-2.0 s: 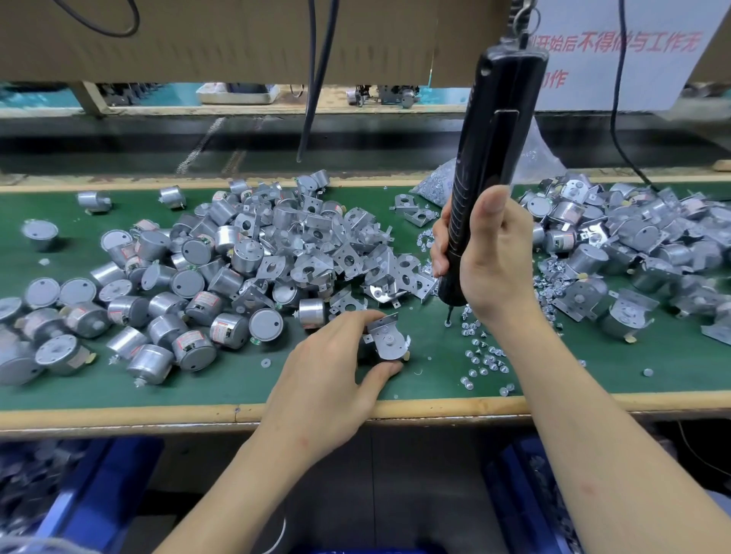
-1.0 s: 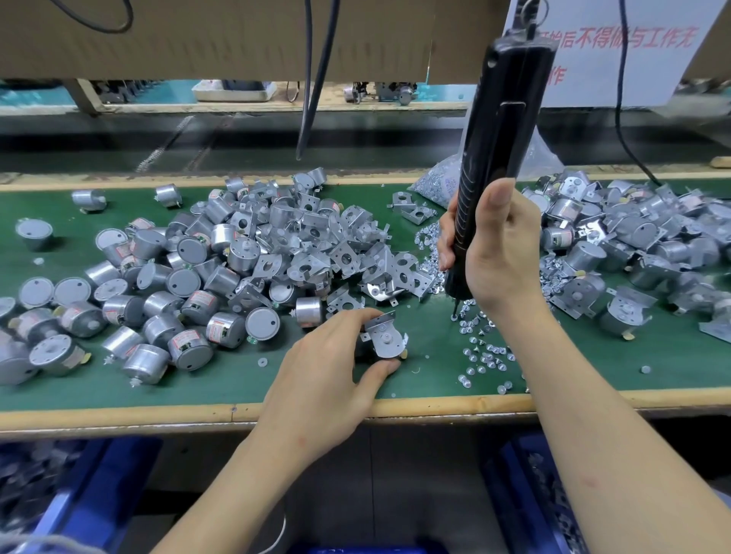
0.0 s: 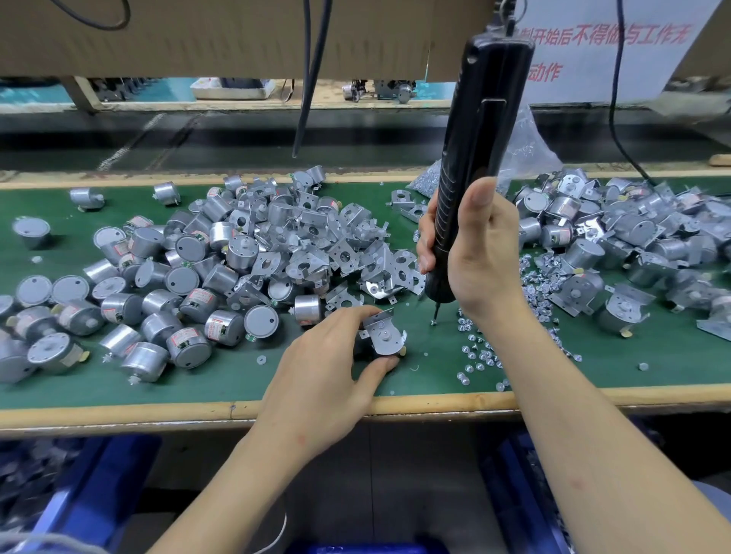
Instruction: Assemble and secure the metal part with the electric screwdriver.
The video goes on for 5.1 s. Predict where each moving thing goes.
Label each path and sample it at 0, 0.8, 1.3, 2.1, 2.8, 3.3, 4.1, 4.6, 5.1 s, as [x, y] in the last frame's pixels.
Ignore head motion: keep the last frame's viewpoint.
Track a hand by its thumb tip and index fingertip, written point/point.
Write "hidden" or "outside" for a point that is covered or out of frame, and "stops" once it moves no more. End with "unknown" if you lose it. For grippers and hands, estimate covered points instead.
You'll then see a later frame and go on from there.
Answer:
black electric screwdriver: [474, 163] [470, 134] [432, 136] [426, 148] [416, 153] [407, 165] [368, 55] stops
silver motor with bracket attached: [383, 337] [383, 336] [383, 337] [383, 338] [384, 339] [384, 340] [396, 325] [670, 262] hidden
small silver screw: [433, 323] [423, 330] [392, 347] [390, 346] [388, 348] hidden hidden hidden hidden
left hand: [392, 357]/[379, 310] [396, 355]/[382, 308] [393, 354]/[381, 322] [396, 353]/[379, 321] [394, 353]/[383, 319] [395, 353]/[383, 322] [408, 348]/[393, 304] [556, 334]/[529, 272] [418, 315]/[399, 289]
right hand: [487, 163]/[424, 209] [486, 137]/[411, 195] [439, 154]/[373, 217] [432, 159]/[371, 216] [412, 166]/[376, 244] [400, 179]/[371, 254] [415, 319]/[415, 301] [693, 248]/[664, 257] [506, 213]/[487, 233]

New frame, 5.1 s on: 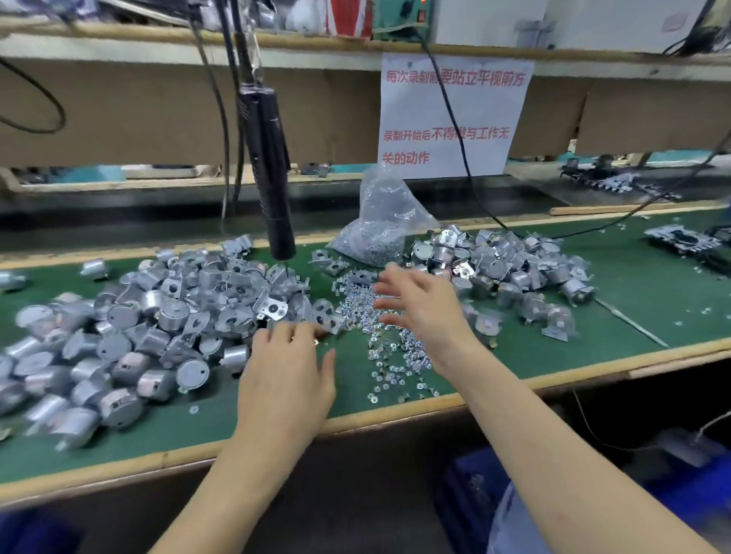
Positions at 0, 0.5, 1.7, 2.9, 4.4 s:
black electric screwdriver: [268, 171] [277, 191] [361, 268] [359, 250] [349, 251]
silver cylindrical motor: [235, 359] hidden [325, 376] stops
metal mounting bracket: hidden hidden [271, 347] [271, 347] [282, 365]
left hand: [332, 349]/[317, 330] [236, 397]/[244, 353] [343, 380]/[326, 359] [344, 378]/[325, 359] [264, 366]/[267, 359]
right hand: [387, 263]/[379, 279] [250, 221]/[270, 210] [348, 274]/[350, 312] [347, 251]/[340, 287] [334, 260]/[338, 295]

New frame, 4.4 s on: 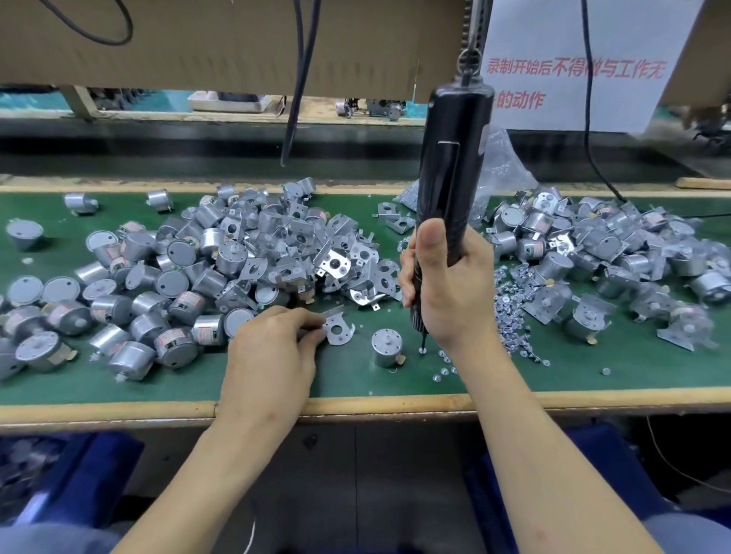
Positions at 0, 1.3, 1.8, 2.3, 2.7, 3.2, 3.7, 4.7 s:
black electric screwdriver: [445, 203] [454, 159] [425, 156] [419, 160] [416, 167] [404, 168] [412, 169] [485, 167]
metal mounting bracket: [337, 328] [387, 335] [385, 337] [385, 338] [386, 340] [385, 342] [385, 340] [382, 333]
small silver screw: [421, 351] [416, 340] [379, 344] [374, 344] [372, 343] hidden hidden hidden
left hand: [317, 327]/[321, 319] [388, 361]/[384, 312] [385, 354]/[384, 317] [380, 355]/[383, 318] [382, 354]/[386, 319] [392, 359]/[383, 320] [394, 356]/[379, 314] [386, 339]/[378, 324]
right hand: [429, 213]/[414, 259] [438, 177]/[414, 237] [408, 168]/[389, 235] [401, 174]/[383, 241] [397, 181]/[379, 245] [380, 191]/[369, 258] [384, 192]/[378, 260] [497, 164]/[441, 218]

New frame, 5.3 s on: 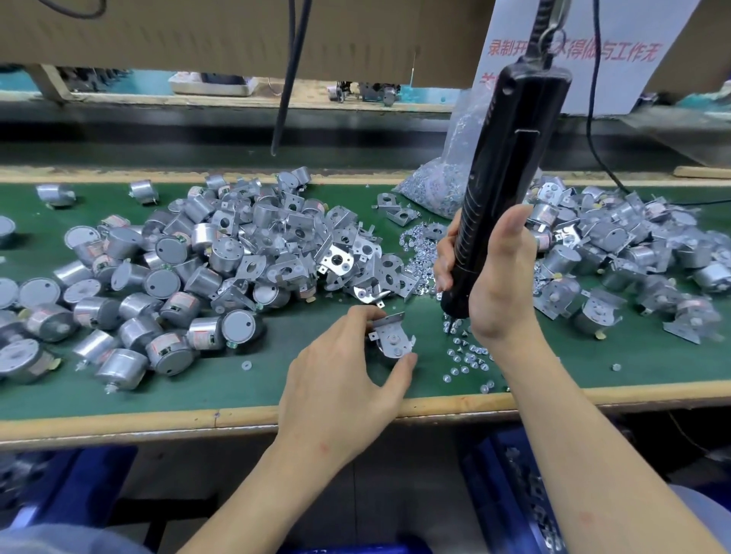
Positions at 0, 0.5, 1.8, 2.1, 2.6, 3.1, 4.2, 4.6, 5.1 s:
black electric screwdriver: [500, 186] [502, 181] [445, 137] [426, 143] [415, 152] [413, 154] [459, 9] stops
silver cylindrical motor: [391, 346] [391, 347] [393, 347] [394, 347] [393, 348] [394, 348] [413, 317] [634, 234] hidden
metal mounting bracket: [392, 336] [392, 335] [395, 337] [395, 338] [394, 339] [395, 340] [409, 312] [628, 236] hidden
small silver screw: hidden [448, 339] [402, 323] [389, 324] [391, 327] hidden hidden hidden hidden
left hand: [413, 355]/[386, 321] [408, 357]/[385, 321] [410, 359]/[388, 325] [412, 358]/[387, 325] [414, 357]/[388, 322] [412, 357]/[387, 327] [412, 348]/[409, 295] [576, 324]/[525, 251] [424, 322]/[413, 307]
right hand: [523, 190]/[444, 237] [524, 189]/[444, 235] [467, 141]/[393, 200] [442, 149]/[381, 208] [429, 159]/[376, 217] [419, 158]/[378, 235] [422, 310]/[427, 287] [688, 228]/[653, 230] [454, 208]/[445, 204]

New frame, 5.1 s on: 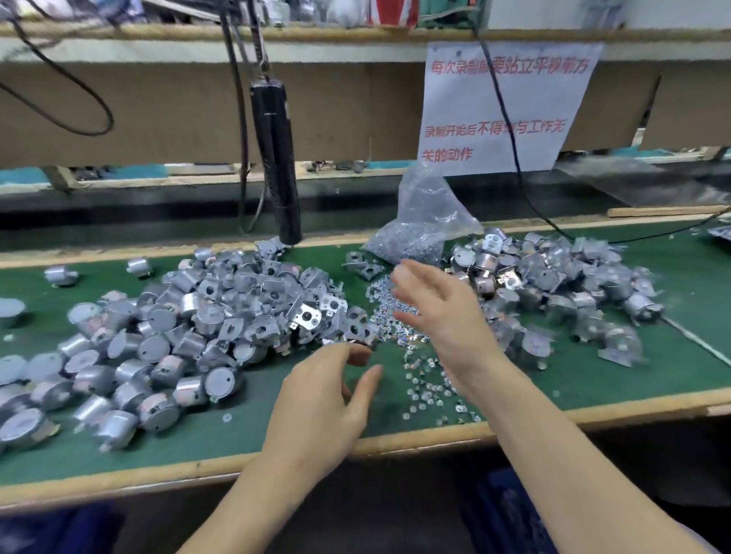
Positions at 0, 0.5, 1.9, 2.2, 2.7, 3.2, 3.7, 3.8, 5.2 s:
black electric screwdriver: [278, 162] [335, 191] [405, 238] [407, 240] [407, 242] [407, 245] [385, 247] [384, 250] [358, 221]
silver cylindrical motor: [222, 384] hidden [332, 388] [331, 388] [331, 388] [330, 388] [330, 372] stops
small silver screw: hidden hidden hidden hidden hidden [396, 360] [367, 368] [367, 368] [344, 345]
left hand: [380, 365]/[372, 353] [241, 378]/[214, 356] [355, 398]/[335, 382] [356, 395]/[333, 383] [357, 395]/[333, 382] [359, 391]/[332, 380] [347, 374]/[325, 345] [349, 372]/[329, 343] [343, 378]/[320, 338]
right hand: [394, 270]/[391, 264] [286, 203]/[312, 192] [385, 195]/[386, 235] [384, 205]/[385, 243] [386, 209]/[387, 251] [386, 212]/[386, 250] [365, 218]/[363, 255] [365, 219]/[363, 257] [341, 241]/[343, 254]

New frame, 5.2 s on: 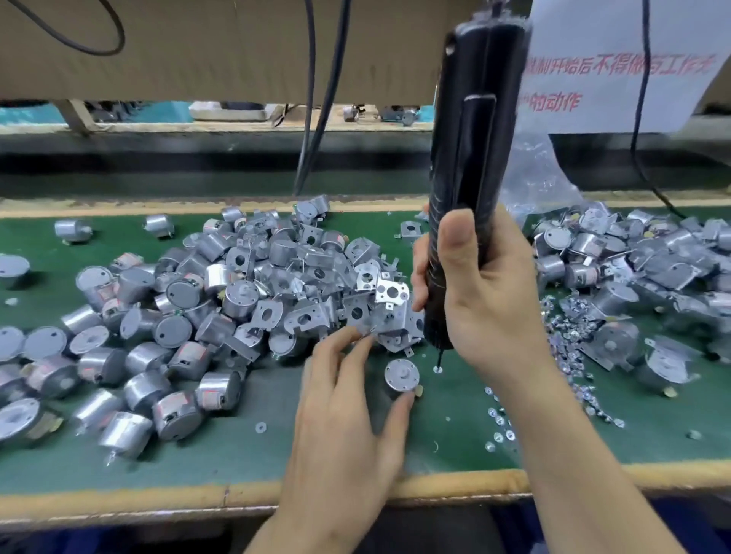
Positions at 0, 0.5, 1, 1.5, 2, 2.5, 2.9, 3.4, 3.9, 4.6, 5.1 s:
black electric screwdriver: [468, 177] [521, 203] [496, 209] [489, 193] [486, 188] [492, 184] [491, 180] [500, 188] [482, 194] [463, 202] [459, 201]
metal mounting bracket: hidden [358, 369] [344, 357] [392, 367] [404, 364] [402, 366] stops
small silver screw: [437, 369] [468, 416] [456, 422] [446, 406] [448, 399] [449, 403] [443, 408] [425, 408] [412, 406] hidden hidden
left hand: [405, 389]/[375, 335] [368, 367]/[359, 353] [352, 365]/[353, 379] [391, 385]/[392, 388] [394, 390]/[395, 393] [417, 392]/[385, 343] [414, 391]/[394, 343] [412, 395]/[397, 346] [414, 394]/[399, 346] stops
right hand: [451, 210]/[432, 228] [515, 229]/[461, 242] [491, 237]/[445, 257] [487, 224]/[435, 246] [486, 216]/[431, 241] [494, 217]/[429, 236] [495, 219]/[431, 243] [500, 226]/[433, 249] [481, 226]/[418, 249] [455, 238]/[402, 261] [448, 226]/[403, 268]

